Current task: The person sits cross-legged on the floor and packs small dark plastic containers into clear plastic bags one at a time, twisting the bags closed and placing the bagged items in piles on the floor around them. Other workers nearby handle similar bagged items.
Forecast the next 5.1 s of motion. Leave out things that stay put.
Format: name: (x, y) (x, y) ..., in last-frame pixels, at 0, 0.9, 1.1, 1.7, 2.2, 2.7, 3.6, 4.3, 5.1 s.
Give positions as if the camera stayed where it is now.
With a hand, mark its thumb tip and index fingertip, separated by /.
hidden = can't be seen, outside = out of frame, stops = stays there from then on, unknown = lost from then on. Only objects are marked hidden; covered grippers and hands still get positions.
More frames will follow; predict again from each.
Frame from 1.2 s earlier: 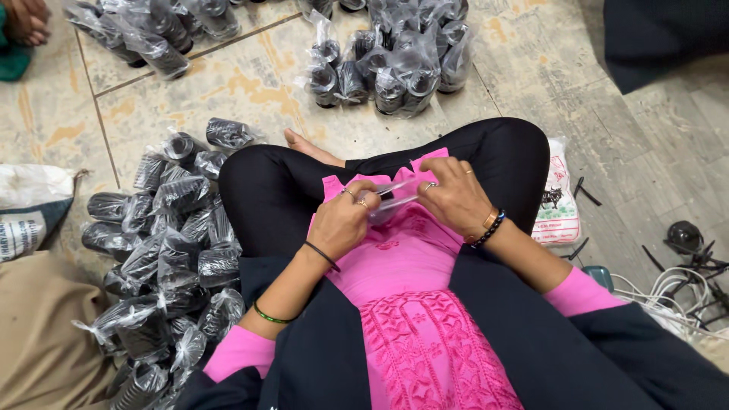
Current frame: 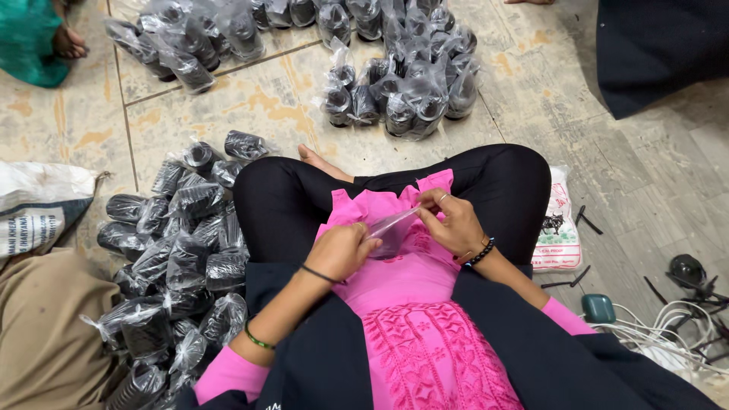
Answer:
dark ribbed container in clear bag: (388, 235) (391, 214) (396, 234) (395, 219) (394, 225) (376, 200) (396, 225) (388, 226) (388, 216)
left hand: (376, 239)/(363, 245) (392, 211)/(380, 219) (391, 211)/(379, 217) (383, 209)/(374, 215) (390, 209)/(383, 213) (380, 197)/(371, 204) (393, 211)/(385, 214) (383, 208)/(374, 211) (372, 201)/(364, 204)
right hand: (420, 209)/(421, 202) (398, 210)/(400, 198) (393, 223)/(390, 206) (395, 220)/(398, 218) (397, 213)/(399, 211) (393, 204)/(393, 195) (398, 204)/(399, 201) (392, 220)/(395, 214) (391, 209)/(390, 201)

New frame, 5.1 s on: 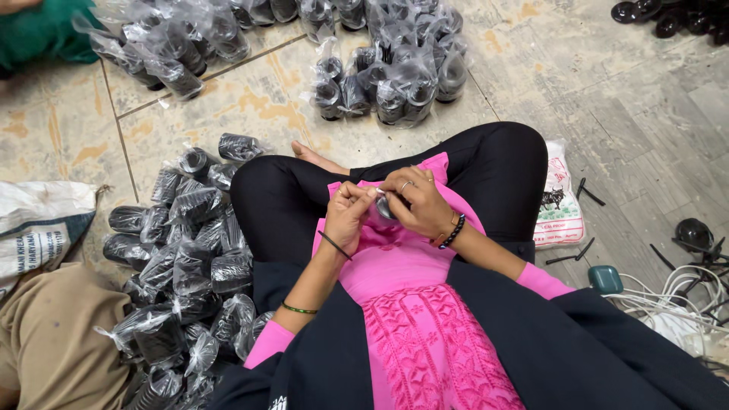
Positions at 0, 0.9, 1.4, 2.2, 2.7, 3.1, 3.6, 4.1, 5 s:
dark ribbed container in clear bag: (355, 97) (355, 97) (355, 95) (249, 102) (79, 26) (79, 26) (79, 26) hidden hidden
dark ribbed container in clear bag: (328, 99) (328, 99) (328, 99) (328, 99) (327, 117) (360, 118) (391, 135) (402, 142) (387, 227)
left hand: (369, 193)/(361, 197) (184, 257)/(171, 257) (343, 158)/(337, 158) (286, 183)/(272, 169) (245, 225)/(224, 215) (326, 154)/(347, 163) (357, 148)/(356, 155) (383, 192)/(389, 188) (355, 191)/(355, 186)
right hand: (388, 199)/(386, 191) (374, 142)/(385, 146) (368, 150)/(368, 131) (359, 160)/(367, 133) (322, 144)/(344, 119) (373, 155)/(367, 150) (381, 165)/(404, 134) (400, 147)/(393, 127) (402, 237)/(385, 205)

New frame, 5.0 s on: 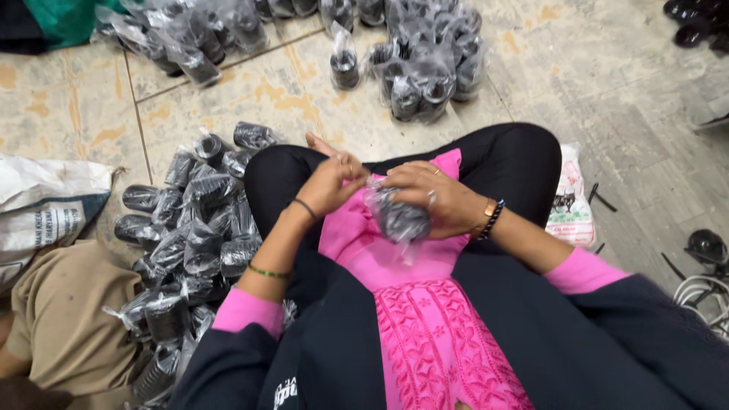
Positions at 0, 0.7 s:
left hand: (366, 183)/(366, 178) (388, 189)/(386, 191)

